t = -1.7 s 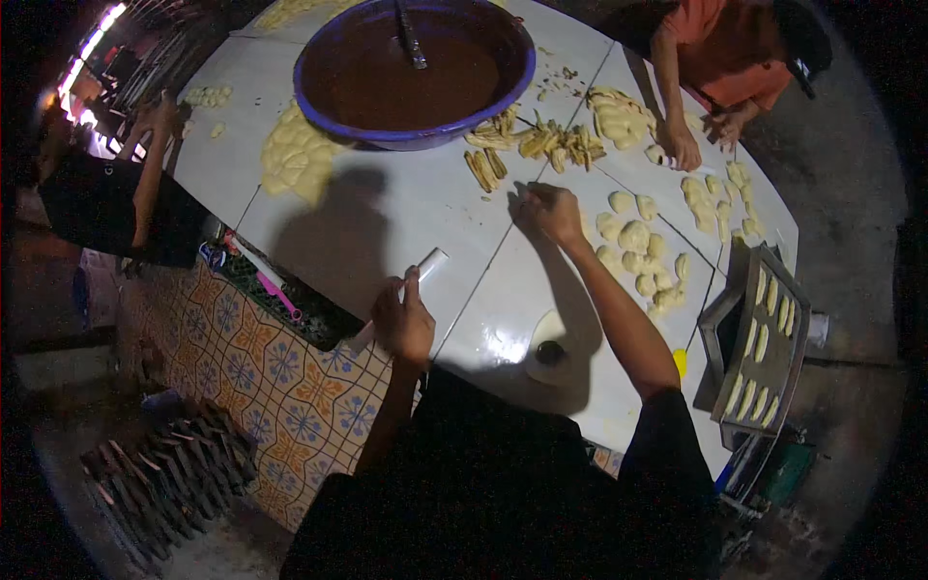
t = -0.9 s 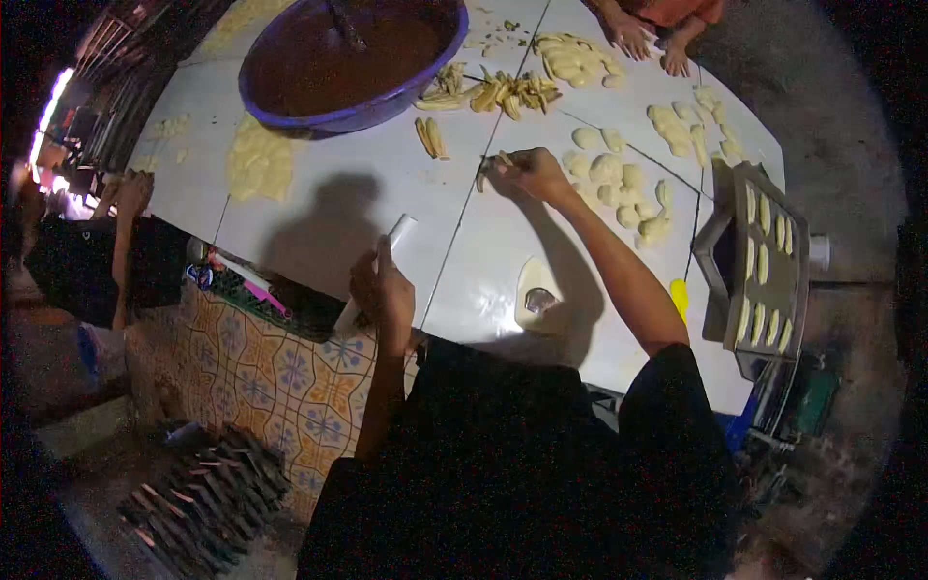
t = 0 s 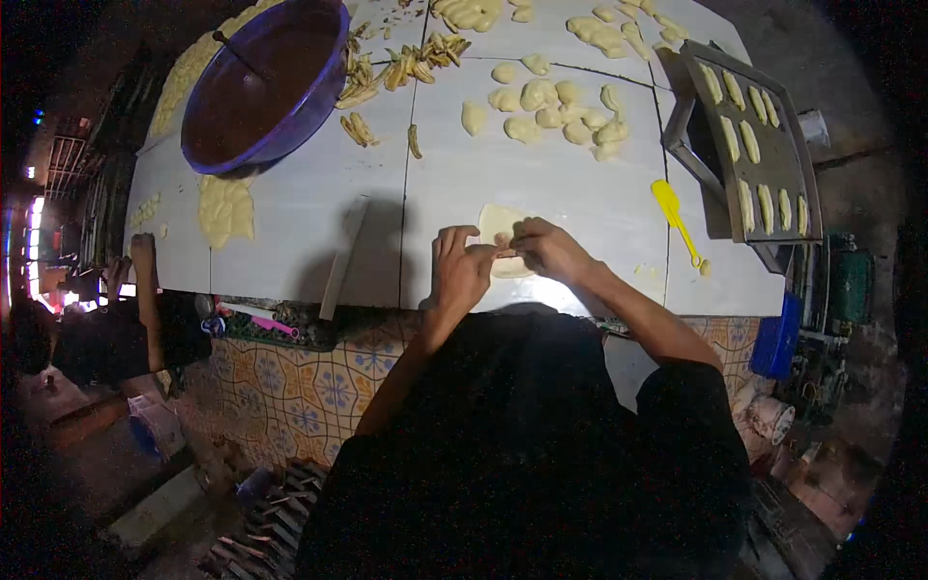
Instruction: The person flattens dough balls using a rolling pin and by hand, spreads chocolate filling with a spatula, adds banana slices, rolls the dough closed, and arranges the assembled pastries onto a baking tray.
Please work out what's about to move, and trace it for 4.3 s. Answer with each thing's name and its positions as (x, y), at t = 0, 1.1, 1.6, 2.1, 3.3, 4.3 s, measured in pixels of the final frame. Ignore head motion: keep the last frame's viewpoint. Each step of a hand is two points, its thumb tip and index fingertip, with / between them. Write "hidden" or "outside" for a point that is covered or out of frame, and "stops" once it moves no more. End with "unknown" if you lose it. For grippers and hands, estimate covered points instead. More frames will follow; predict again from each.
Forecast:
piece of dough: (503, 241) (500, 225) (509, 202) (513, 293) stops
piece of dough: (522, 129) (522, 129) (522, 129) (522, 129) (522, 129) (514, 228)
left hand: (490, 255)/(494, 246) (506, 261)/(482, 225) (505, 218)/(494, 168) (491, 300)/(506, 274) (415, 256)/(408, 243) (494, 232)/(486, 206)
right hand: (521, 254)/(513, 244) (512, 253)/(518, 215) (524, 207)/(521, 187) (567, 299)/(569, 265) (473, 252)/(468, 240) (530, 228)/(527, 202)

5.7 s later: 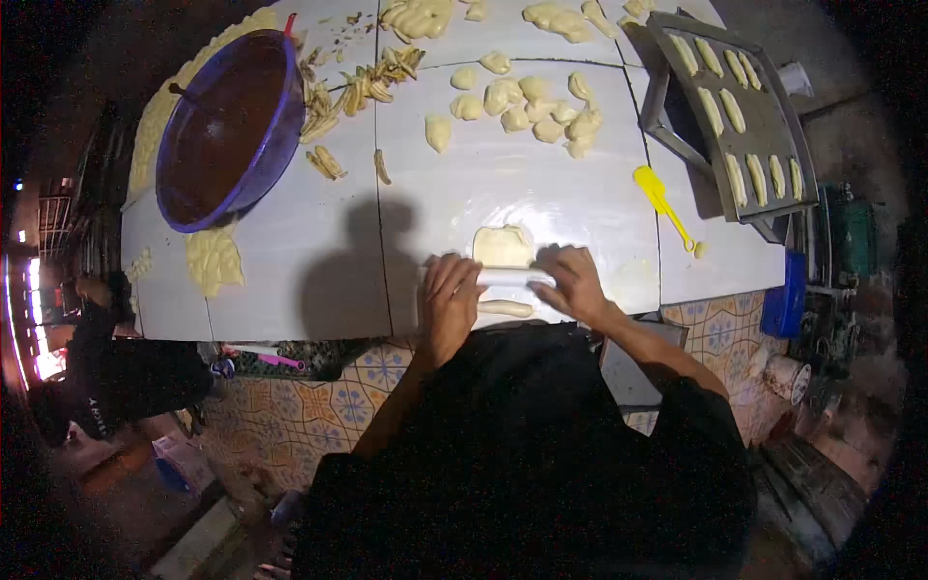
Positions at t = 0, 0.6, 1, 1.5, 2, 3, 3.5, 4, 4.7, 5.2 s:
white rolling pin: (490, 275) (491, 191) (416, 225) (360, 295) (360, 306) (337, 304) (351, 292) (351, 293) (335, 280) (335, 280)
yellow spatula: (663, 206) (663, 206) (647, 191) (306, 105) (221, 158) (415, 187) (538, 253) (645, 208) stops
banana slice: (381, 167) (381, 167) (381, 167) (381, 167) (381, 167) (381, 167) (381, 167) (381, 167) (489, 224) (501, 225)
left hand: (478, 281)/(479, 255) (477, 147)/(450, 109) (423, 235)/(421, 198) (361, 296)/(355, 281) (375, 300)/(359, 282) (350, 296)/(341, 282) (360, 294)/(346, 273) (360, 294)/(344, 275) (434, 242)/(429, 218) (487, 225)/(491, 221)
right hand: (534, 280)/(534, 258) (595, 159)/(597, 143) (653, 200)/(661, 197) (319, 96)/(330, 92) (240, 139)/(255, 128) (479, 183)/(436, 181) (550, 275)/(544, 250) (568, 191)/(566, 169) (489, 225)/(479, 215) (521, 231)/(513, 219)

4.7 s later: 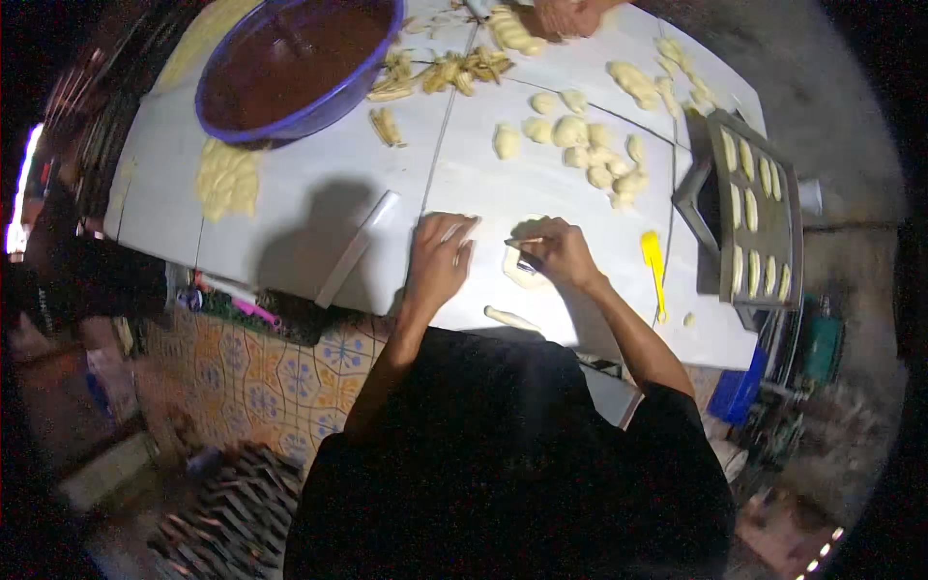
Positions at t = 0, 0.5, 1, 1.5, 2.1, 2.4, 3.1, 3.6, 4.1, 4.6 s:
piece of dough: (512, 319) (512, 319) (512, 319) (512, 319) (512, 319) (512, 319) (506, 324) (513, 281) (681, 237) (766, 223)
piece of dough: (526, 262) (526, 262) (531, 256) (531, 251) (529, 228) (533, 218) (506, 312) (519, 273) (690, 239) (771, 224)
left hand: (465, 243)/(470, 218) (515, 243)/(520, 240) (507, 279)/(516, 267) (510, 260)/(518, 242) (526, 221)/(510, 181) (527, 208)/(527, 165) (488, 322)/(498, 286) (500, 274)/(498, 248) (437, 244)/(430, 223) (419, 262)/(419, 241)
right hand: (521, 243)/(514, 231) (542, 258)/(539, 245) (539, 289)/(535, 276) (545, 274)/(543, 256) (538, 224)/(562, 198) (559, 215)/(567, 196) (530, 334)/(525, 302) (521, 299)/(530, 259) (702, 233)/(693, 226) (772, 220)/(787, 215)

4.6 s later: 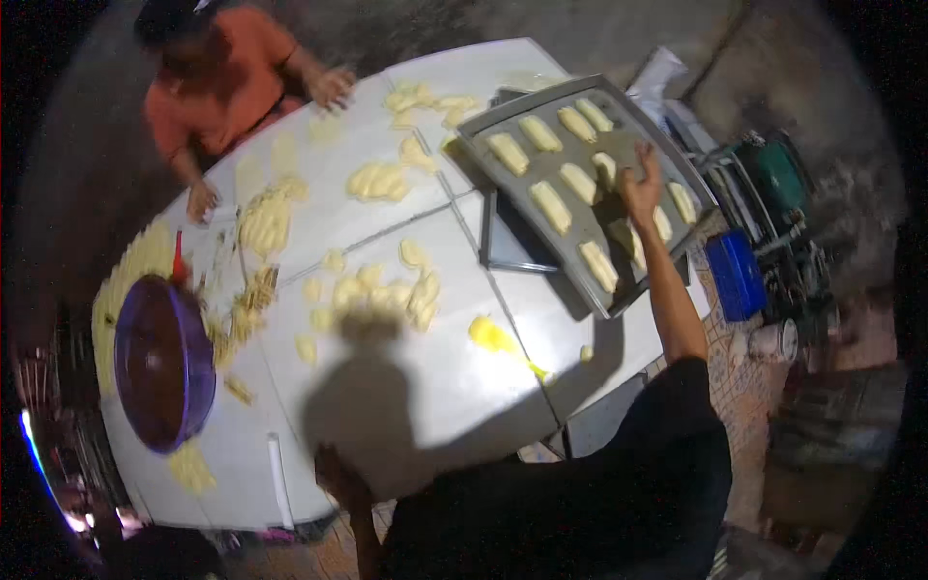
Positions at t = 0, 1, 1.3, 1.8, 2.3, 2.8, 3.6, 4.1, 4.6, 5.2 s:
white rolling pin: (280, 481) (280, 481) (280, 481) (280, 481) (371, 439) (378, 434) (304, 442) (292, 493) (301, 503) (295, 492)
yellow spatula: (505, 344) (505, 344) (505, 344) (505, 344) (505, 344) (505, 344) (488, 331) (184, 403) (209, 394) (360, 439)
piece of dough: (306, 348) (368, 438) (387, 440) (389, 428) (386, 439) (397, 442) (384, 434) stops
left hand: (337, 460)/(327, 445) (376, 433)/(376, 421) (394, 442)/(366, 422) (353, 455)/(318, 438) (371, 438)/(370, 420) (377, 411)/(345, 391) (317, 441)/(300, 422) (311, 482)/(293, 477) (324, 495)/(312, 487) (302, 491)/(287, 480)
right hand: (612, 160)/(624, 137) (369, 428)/(361, 414) (413, 441)/(404, 416) (423, 432)/(408, 411) (421, 420)/(411, 404) (409, 394)/(401, 378) (498, 328)/(502, 317) (192, 383)/(201, 374) (220, 386)/(219, 381) (407, 421)/(372, 423)

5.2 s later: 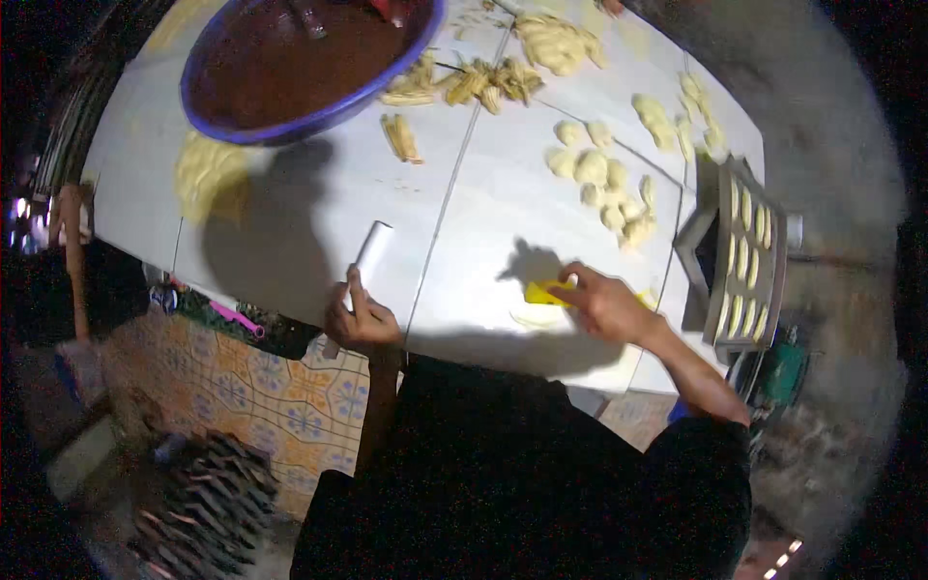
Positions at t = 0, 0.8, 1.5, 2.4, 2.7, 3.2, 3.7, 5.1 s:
yellow spatula: (558, 294) (635, 320) hidden hidden (659, 318) stops
banana slice: (394, 139) (394, 139) (383, 165) (417, 180) (418, 175) (423, 182) (548, 270) hidden
left hand: (356, 290)/(352, 267) (365, 284)/(356, 260) (365, 286)/(360, 266) (369, 285)/(360, 262) (373, 285)/(363, 260) (369, 293)/(360, 268) (426, 264)/(426, 236) (519, 290)/(527, 284)
right hand: (585, 308)/(549, 285) (620, 302)/(625, 276) (394, 160)/(399, 148) (428, 185)/(429, 173) (427, 184)/(428, 171) (439, 190)/(435, 177) (541, 263)/(537, 256) (543, 305)/(544, 289)

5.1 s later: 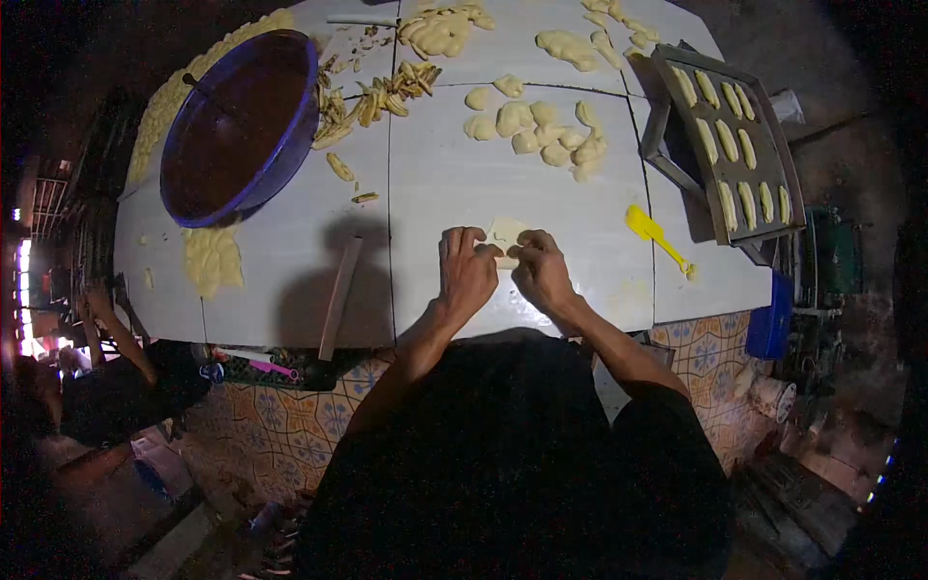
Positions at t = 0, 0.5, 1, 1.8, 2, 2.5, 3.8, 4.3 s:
white rolling pin: (339, 297) (339, 297) (339, 297) (339, 297) (339, 297) (339, 297) (339, 297) (476, 247)
piece of dough: (506, 246) (510, 245) (514, 215) (506, 309) stops
piece of dough: (525, 142) (525, 142) (525, 142) (525, 142) (525, 142) (503, 190) (501, 240) (500, 240)
left hand: (488, 257)/(494, 249) (502, 273)/(491, 242) (503, 213)/(495, 167) (417, 290)/(408, 274) (406, 291)/(399, 278) (443, 255)/(439, 236) (441, 268)/(411, 237) (476, 255)/(481, 236)
right hand: (521, 265)/(514, 248) (520, 269)/(525, 246) (535, 204)/(539, 184) (505, 232)/(517, 197) (457, 282)/(448, 262) (490, 207)/(493, 186) (522, 263)/(516, 236) (529, 250)/(525, 227)

